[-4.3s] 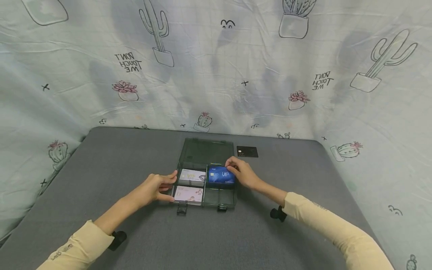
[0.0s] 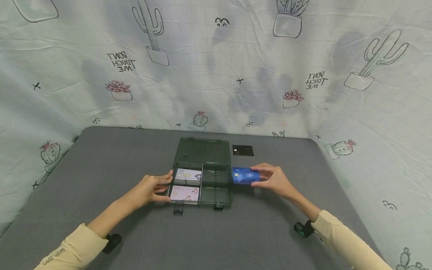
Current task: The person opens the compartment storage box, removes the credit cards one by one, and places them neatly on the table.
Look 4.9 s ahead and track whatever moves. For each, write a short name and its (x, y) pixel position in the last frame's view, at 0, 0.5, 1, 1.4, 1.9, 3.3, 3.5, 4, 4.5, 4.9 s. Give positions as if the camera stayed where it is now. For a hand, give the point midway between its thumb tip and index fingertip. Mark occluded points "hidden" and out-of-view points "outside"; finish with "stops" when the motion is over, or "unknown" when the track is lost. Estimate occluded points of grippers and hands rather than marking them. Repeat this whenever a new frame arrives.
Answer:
blue VIP card: (246, 176) (257, 172) (267, 171) (270, 170) (274, 167) (275, 154) stops
right hand: (249, 178) (260, 175) (269, 172) (273, 172) (278, 169) (279, 155) stops

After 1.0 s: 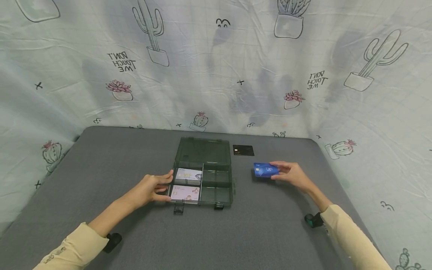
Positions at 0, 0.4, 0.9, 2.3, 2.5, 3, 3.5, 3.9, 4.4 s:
blue VIP card: (267, 170) (270, 169) (274, 167) (276, 154) stops
right hand: (269, 172) (273, 171) (278, 169) (279, 155) stops

